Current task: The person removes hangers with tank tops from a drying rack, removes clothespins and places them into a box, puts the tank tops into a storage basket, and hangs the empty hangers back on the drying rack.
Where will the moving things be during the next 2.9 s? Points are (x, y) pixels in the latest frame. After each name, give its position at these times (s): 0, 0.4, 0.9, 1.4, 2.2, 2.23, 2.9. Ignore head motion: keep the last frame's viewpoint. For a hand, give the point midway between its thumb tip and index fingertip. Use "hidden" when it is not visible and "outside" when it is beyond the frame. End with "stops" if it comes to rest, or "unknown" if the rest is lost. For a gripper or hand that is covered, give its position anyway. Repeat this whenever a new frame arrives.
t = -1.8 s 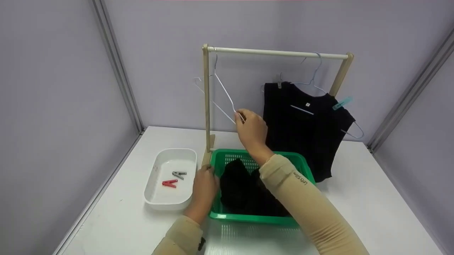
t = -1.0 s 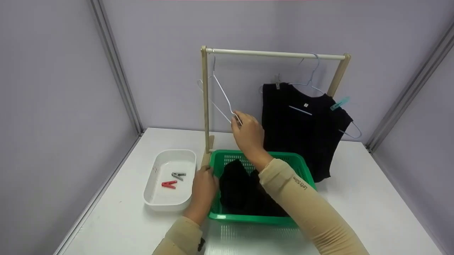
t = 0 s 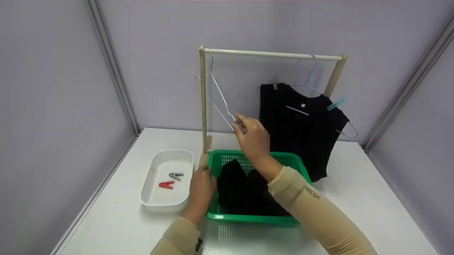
right hand: (233, 120) (247, 124) (269, 130) (285, 135) (323, 124) (324, 123) (340, 107)

